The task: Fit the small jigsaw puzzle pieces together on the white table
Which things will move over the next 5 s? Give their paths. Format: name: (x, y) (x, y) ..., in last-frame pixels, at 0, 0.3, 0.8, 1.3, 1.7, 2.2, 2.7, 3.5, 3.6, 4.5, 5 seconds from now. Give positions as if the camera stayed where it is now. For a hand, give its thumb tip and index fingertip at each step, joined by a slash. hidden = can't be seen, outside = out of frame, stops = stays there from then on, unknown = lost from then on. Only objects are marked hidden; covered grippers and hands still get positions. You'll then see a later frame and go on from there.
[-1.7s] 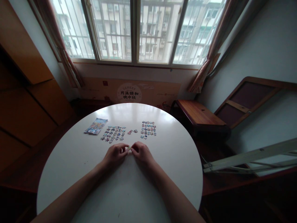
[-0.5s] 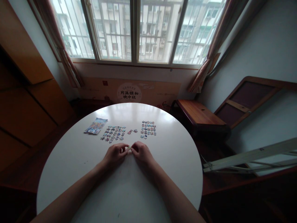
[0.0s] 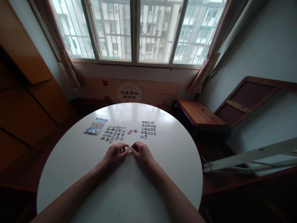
small yellowish jigsaw piece: (129, 148) (130, 148) (130, 148) (130, 148) (130, 148) (131, 146) (149, 139) stops
left hand: (128, 150)/(129, 148) (128, 150)/(129, 148) (128, 150)/(129, 148) (128, 150)/(130, 147) (128, 150)/(130, 147) (128, 149)/(130, 142) (127, 149)/(129, 147) stops
right hand: (132, 149)/(132, 151) (132, 149)/(132, 150) (132, 149)/(132, 150) (132, 150)/(132, 150) (132, 149)/(132, 150) (134, 147)/(133, 149) (150, 139)/(150, 141) (151, 139)/(150, 137) (150, 139)/(150, 137) (150, 137)/(149, 137) (141, 143)/(139, 143)

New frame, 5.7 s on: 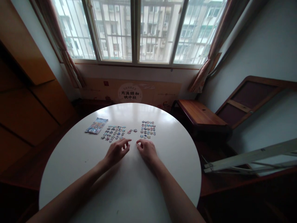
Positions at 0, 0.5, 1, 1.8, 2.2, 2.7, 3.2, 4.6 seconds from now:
small dark blue jigsaw piece: (135, 131) (135, 131) (136, 131) (130, 141) (131, 145) stops
left hand: (129, 146)/(133, 141) (134, 132)/(136, 128) (136, 131)/(136, 130) (130, 142)/(130, 140) (131, 146)/(131, 145) stops
right hand: (138, 144)/(136, 143) (138, 144)/(136, 143) (138, 144)/(136, 143) (134, 145)/(132, 143) (133, 147)/(132, 147) stops

